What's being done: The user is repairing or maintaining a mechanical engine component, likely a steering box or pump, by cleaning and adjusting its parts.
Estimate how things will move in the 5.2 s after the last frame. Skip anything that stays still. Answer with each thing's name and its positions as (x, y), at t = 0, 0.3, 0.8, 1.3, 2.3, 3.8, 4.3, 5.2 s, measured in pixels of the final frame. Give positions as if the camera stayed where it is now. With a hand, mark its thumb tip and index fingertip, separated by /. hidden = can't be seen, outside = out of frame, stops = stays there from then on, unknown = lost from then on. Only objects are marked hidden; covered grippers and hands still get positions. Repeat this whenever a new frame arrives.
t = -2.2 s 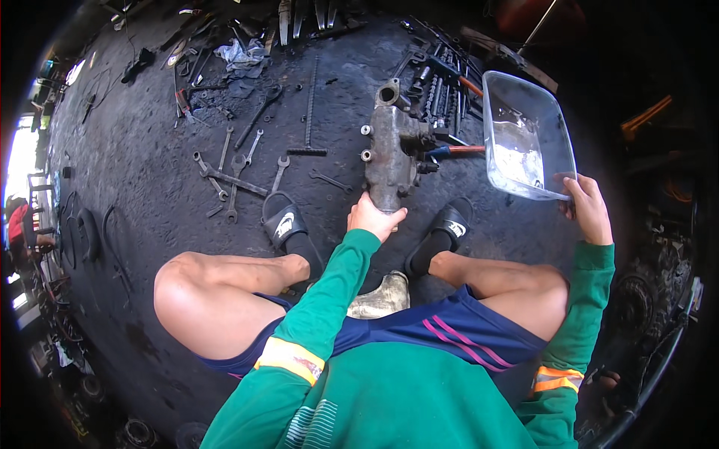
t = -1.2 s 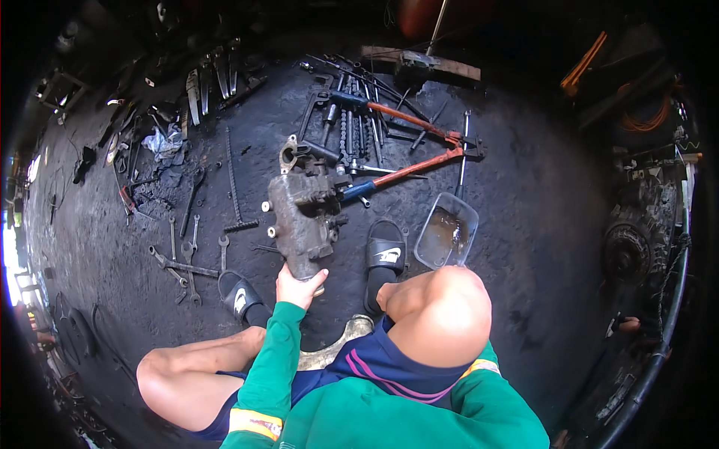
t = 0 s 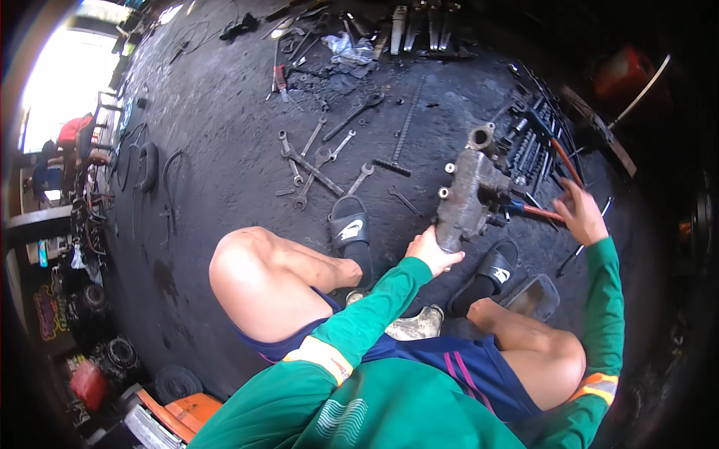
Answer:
grey cast metal engine housing: (472, 191) (468, 205) (479, 195) (474, 189) (471, 187) stops
large dark open-end wrench: (316, 173) (316, 173) (311, 164) (292, 145) (495, 219) (543, 236) (559, 284) (537, 245)
right hand: (556, 202)/(561, 181) (406, 132)/(408, 118) (338, 187)/(342, 177) (324, 175)/(334, 174) (508, 245)/(512, 243) (528, 246)/(527, 245) (528, 250)/(526, 248) (519, 252)/(519, 249)

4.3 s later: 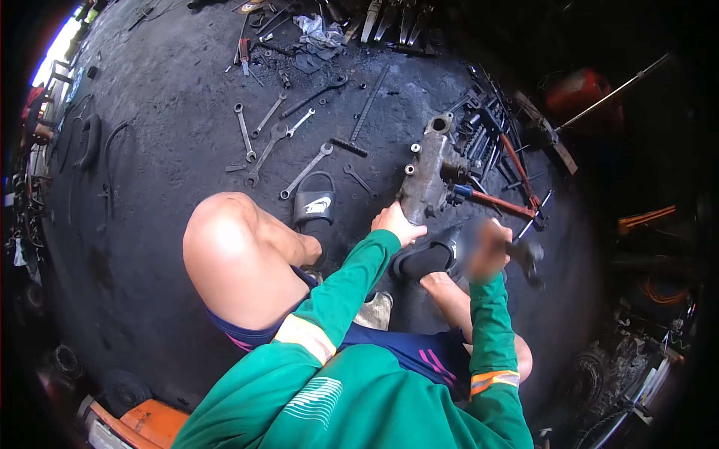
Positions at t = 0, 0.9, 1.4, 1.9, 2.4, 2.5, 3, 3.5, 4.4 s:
grey cast metal engine housing: (430, 172) (427, 171) (423, 170) (408, 166) (408, 168) (410, 166) (405, 165) (396, 156) (430, 168)
large dark open-end wrench: (521, 253) (499, 222) (482, 201) (493, 203) (495, 206) (500, 207) (460, 233) (434, 217) (421, 235)
left hand: (420, 225)/(402, 210) (417, 223)/(398, 208) (411, 218)/(399, 206) (387, 208)/(379, 202) (385, 210)/(378, 205) (385, 209)/(379, 203) (375, 184)/(373, 196) (350, 159)/(366, 184) (394, 198)/(379, 167)
right hand: (484, 229)/(482, 227) (474, 231)/(475, 229) (470, 223)/(475, 218) (476, 221)/(478, 221) (474, 219)/(470, 223) (477, 218)/(471, 222) (433, 243)/(422, 243) (410, 239)/(403, 242) (400, 246)/(395, 250)

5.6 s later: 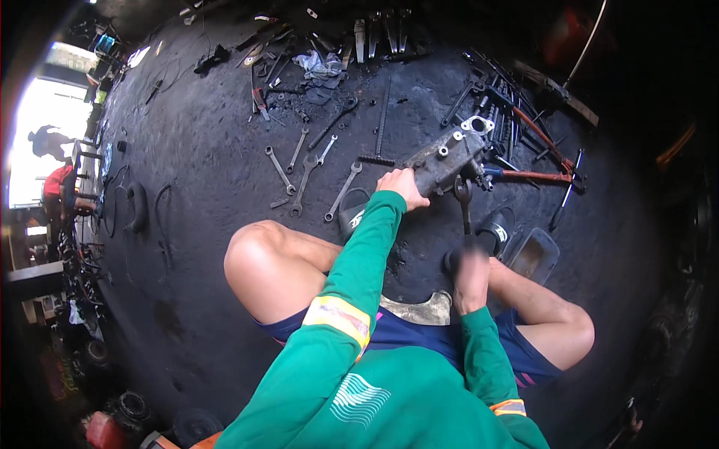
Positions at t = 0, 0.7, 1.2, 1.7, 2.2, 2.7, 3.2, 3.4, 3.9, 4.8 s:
grey cast metal engine housing: (449, 159) (450, 160) (450, 164) (448, 169) (446, 169) (447, 178) stops
clear plastic tub: (532, 257) (532, 257) (532, 257) (532, 257) (532, 257) (532, 257) (532, 257) (532, 257) (545, 241) (530, 176)
large dark open-end wrench: (465, 209) (496, 211) (469, 208) (537, 227) (570, 281) (604, 205) hidden hidden hidden hidden
left hand: (426, 201)/(407, 176) (425, 198)/(406, 174) (429, 205)/(408, 184) (433, 212)/(412, 194) (432, 212)/(410, 194) (421, 227)/(407, 204) (418, 232)/(403, 209) (418, 233)/(403, 207) (418, 233)/(404, 210) (423, 233)/(409, 207)
right hand: (467, 250)/(469, 250) (484, 247)/(477, 246) (470, 243)/(473, 245) (475, 238)/(472, 236) (490, 231)/(482, 230) (606, 247)/(598, 259) (546, 293)/(537, 298) (537, 291)/(528, 296) (543, 278)/(536, 284) (564, 200)/(565, 198)

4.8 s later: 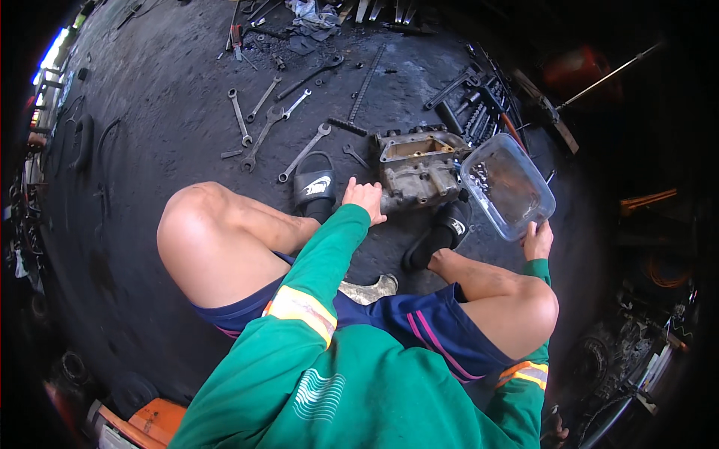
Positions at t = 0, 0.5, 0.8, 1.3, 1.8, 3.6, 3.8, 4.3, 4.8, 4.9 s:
clear plastic tub: (507, 186) (504, 182) (503, 179) (502, 177) (502, 176) (477, 167) (481, 162) (487, 173) (456, 174) (452, 172)
right hand: (533, 218)/(533, 215) (532, 213)/(536, 207) (532, 209)/(538, 202) (531, 207)/(539, 197) (531, 205)/(542, 194) (521, 190)/(527, 175) (524, 190)/(527, 178) (538, 193)/(535, 178) (509, 195)/(513, 174) (504, 192)/(511, 169)

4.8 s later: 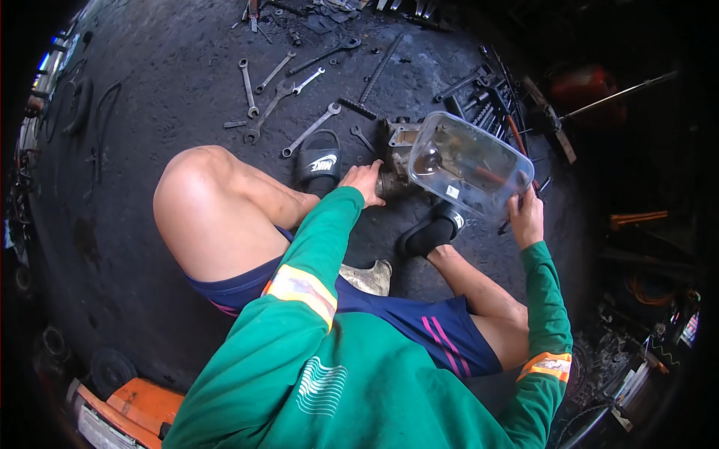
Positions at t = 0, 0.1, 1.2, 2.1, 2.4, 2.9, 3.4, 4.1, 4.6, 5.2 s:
grey cast metal engine housing: (418, 157) (417, 157) (420, 158) (439, 116) (437, 110) (437, 106) (438, 106) (422, 92) stops
clear plastic tub: (471, 165) (468, 162) (490, 153) (498, 145) (489, 127) (484, 119) (483, 120) (526, 118) (537, 121) (538, 122)
left hand: (383, 200)/(379, 158) (383, 199)/(378, 159) (377, 198)/(374, 168) (386, 129)/(374, 124) (388, 124)/(377, 124) (391, 123)/(380, 123) (389, 123)/(377, 122) (379, 94)/(364, 85) stops
right hand: (515, 192)/(520, 173) (511, 189)/(519, 168) (526, 192)/(521, 183) (534, 192)/(541, 174) (529, 172)/(541, 151) (525, 164)/(537, 144) (525, 164)/(539, 144) (557, 168)/(557, 161) (561, 167)/(555, 166) (564, 163)/(566, 160)

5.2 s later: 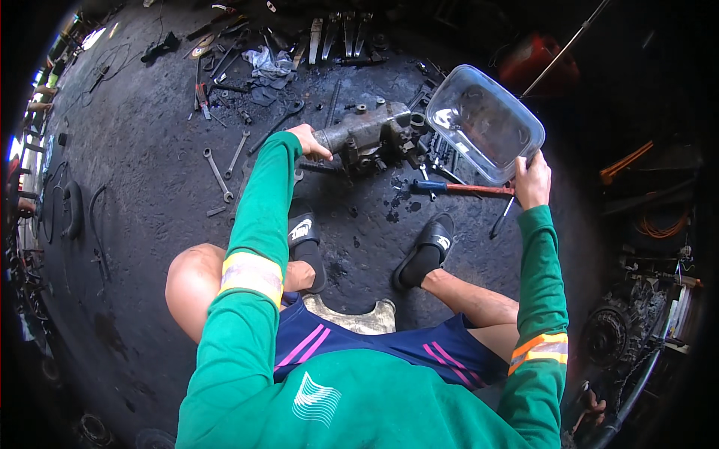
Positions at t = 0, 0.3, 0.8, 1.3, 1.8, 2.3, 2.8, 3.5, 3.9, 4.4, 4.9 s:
grey cast metal engine housing: (370, 135) (369, 134) (366, 128) (342, 123) (329, 122) (342, 129) (365, 149) (370, 149) (367, 147) (364, 144) (362, 140)
clear plastic tub: (484, 123) (481, 121) (533, 167) (514, 243) (504, 227) (503, 205) (492, 154) (480, 139) (477, 137) (481, 136) (502, 212)
left hand: (330, 157)/(313, 143) (330, 153)/(315, 139) (305, 146)/(302, 123) (281, 142)/(284, 124) (269, 142)/(270, 126) (283, 160)/(282, 137) (311, 185)/(298, 149) (315, 182)/(303, 148) (315, 181)/(303, 147) (314, 178)/(303, 144) (311, 171)/(301, 146)
right hand: (522, 154)/(524, 150) (517, 151)/(518, 150) (562, 206)/(555, 213) (519, 276)/(514, 276) (513, 263)/(509, 261) (522, 243)/(521, 237) (525, 189)/(527, 180) (519, 165)/(532, 146) (514, 166)/(531, 144) (517, 171)/(518, 168) (514, 248)/(508, 253)

